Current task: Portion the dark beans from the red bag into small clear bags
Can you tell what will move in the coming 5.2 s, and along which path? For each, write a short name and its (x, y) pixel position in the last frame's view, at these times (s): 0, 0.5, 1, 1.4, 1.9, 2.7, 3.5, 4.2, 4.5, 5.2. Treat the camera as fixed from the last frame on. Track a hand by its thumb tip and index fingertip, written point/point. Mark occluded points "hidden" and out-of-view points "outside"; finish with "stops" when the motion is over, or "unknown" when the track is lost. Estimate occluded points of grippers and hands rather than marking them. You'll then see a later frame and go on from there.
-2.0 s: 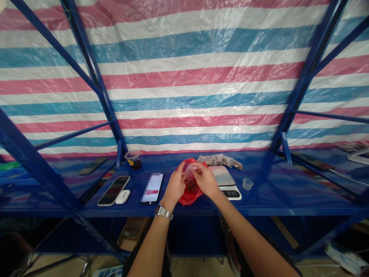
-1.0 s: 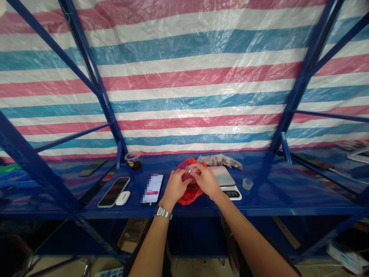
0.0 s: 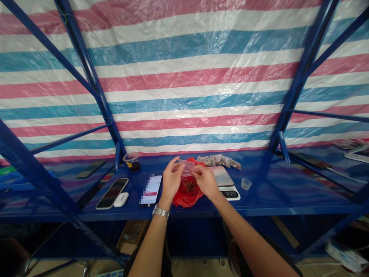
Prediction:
red plastic bag of beans: (188, 188) (188, 188) (188, 183) (188, 174) (185, 172) (190, 180) stops
small clear zip bag: (187, 168) (199, 157) (258, 176) stops
small clear zip bag: (235, 164) (235, 164) (235, 164) (233, 162) (231, 161) (203, 178) (184, 168) (187, 164) (189, 167) (193, 164)
left hand: (183, 165)/(181, 159) (186, 169)/(183, 159) (182, 187)/(178, 177) (177, 170)/(170, 165) (175, 167)/(179, 167) (202, 172)/(201, 181) (178, 166)/(178, 173) (190, 177)/(184, 162) (190, 174)/(186, 163) (192, 173)/(189, 162)
right hand: (192, 173)/(190, 173) (201, 162)/(201, 155) (264, 176)/(271, 174) (228, 159)/(225, 156) (230, 153)/(231, 153) (200, 181)/(205, 172) (191, 163)/(189, 166) (190, 168)/(188, 156) (193, 167)/(191, 155) (200, 161)/(197, 155)

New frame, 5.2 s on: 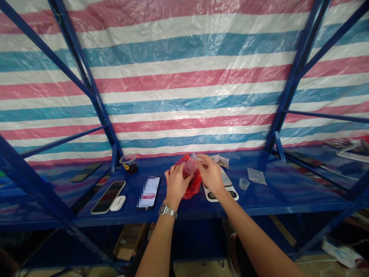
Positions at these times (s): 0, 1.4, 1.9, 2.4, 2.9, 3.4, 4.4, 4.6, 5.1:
small clear zip bag: (192, 165) (256, 175) stops
small clear zip bag: hidden (219, 151) (194, 166) (195, 170) (192, 170) (189, 164) (189, 168) stops
left hand: (191, 175)/(187, 163) (187, 169)/(190, 170) (193, 168)/(192, 170) (196, 174)/(199, 178) (187, 168)/(189, 174) (180, 166)/(184, 168) (192, 176)/(187, 165) (191, 174)/(187, 162) (189, 175)/(190, 165)
right hand: (199, 161)/(196, 156) (221, 154)/(220, 151) (196, 176)/(191, 165) (196, 172)/(196, 162) (195, 172)/(196, 164) (195, 165)/(196, 162) (193, 169)/(189, 165) (196, 167)/(192, 163) (196, 166)/(193, 161)

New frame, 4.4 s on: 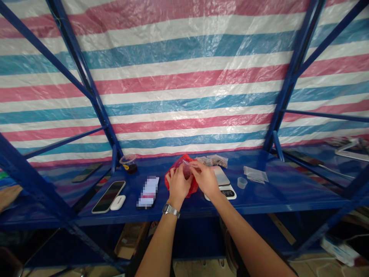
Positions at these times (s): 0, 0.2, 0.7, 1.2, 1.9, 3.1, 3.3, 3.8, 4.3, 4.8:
small clear zip bag: (187, 168) (188, 166) (188, 167) (187, 167) (243, 171) stops
left hand: (191, 175)/(185, 164) (189, 173)/(185, 162) (188, 174)/(189, 164) (188, 174)/(187, 165) (178, 169)/(171, 156) (179, 166)/(180, 162) (175, 166)/(175, 163) (186, 168)/(185, 167) (190, 169)/(190, 171) (184, 169)/(185, 170)
right hand: (192, 168)/(188, 164) (194, 166)/(190, 163) (194, 165)/(191, 161) (192, 166)/(188, 160) (260, 170)/(261, 168) (193, 184)/(184, 179) (195, 174)/(190, 176) (185, 169)/(182, 171) (190, 168)/(190, 175) (187, 175)/(189, 179)

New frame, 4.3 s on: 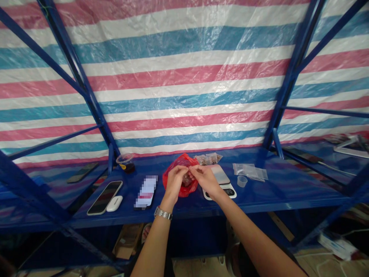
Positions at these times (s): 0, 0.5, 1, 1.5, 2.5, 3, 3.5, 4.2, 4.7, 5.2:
small clear zip bag: (187, 177) (184, 172) (184, 166) (186, 165) (186, 167) (185, 166) (188, 163) (251, 169) hidden hidden
left hand: (189, 169)/(189, 171) (182, 168)/(184, 170) (177, 165)/(175, 166) (189, 176)/(184, 163) (189, 174)/(185, 159) (189, 172)/(186, 156) (187, 172)/(183, 154) (181, 168)/(175, 154) (179, 169)/(176, 157) (177, 169)/(175, 159)
right hand: (189, 168)/(189, 174) (186, 175)/(188, 179) (188, 164)/(188, 163) (184, 168)/(183, 167) (192, 162)/(186, 157) (189, 159)/(183, 157) (196, 160)/(190, 160) (253, 164)/(249, 161) (237, 162)/(234, 159) (212, 156)/(212, 161)

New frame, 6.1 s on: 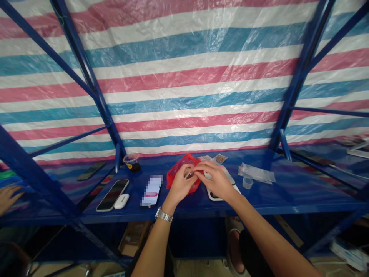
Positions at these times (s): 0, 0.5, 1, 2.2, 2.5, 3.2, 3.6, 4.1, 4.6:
small clear zip bag: (190, 174) (188, 183) (188, 176) (193, 178) stops
left hand: (200, 175)/(195, 169) (199, 182)/(193, 178) (194, 176)/(191, 173) (195, 170)/(192, 174) (196, 171)/(193, 175) (195, 171)/(194, 174) (194, 171)/(193, 172) (193, 172)/(193, 173) (191, 171)/(190, 174)
right hand: (197, 173)/(192, 171) (190, 178)/(186, 178) (190, 175)/(189, 180) (192, 175)/(191, 179) (191, 177)/(192, 180) (192, 176)/(191, 179) (193, 175)/(191, 176) (192, 176)/(191, 177) (190, 174)/(191, 180)

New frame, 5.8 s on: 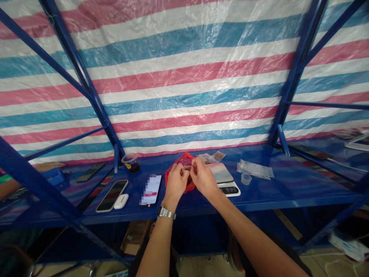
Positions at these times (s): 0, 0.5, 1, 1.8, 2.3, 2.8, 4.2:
small clear zip bag: (187, 168) (186, 163) (188, 164) (187, 164) (190, 161) (254, 167) (252, 167)
small clear zip bag: (219, 155) (219, 155) (219, 155) (219, 155) (219, 155) (219, 155) (207, 155)
left hand: (185, 171)/(184, 175) (182, 163)/(182, 167) unknown
right hand: (193, 168)/(191, 166) (193, 158)/(193, 162) (189, 166)/(189, 160) (193, 162)/(189, 160) (198, 160)/(196, 159) (265, 165)/(262, 161) (211, 151)/(211, 156)

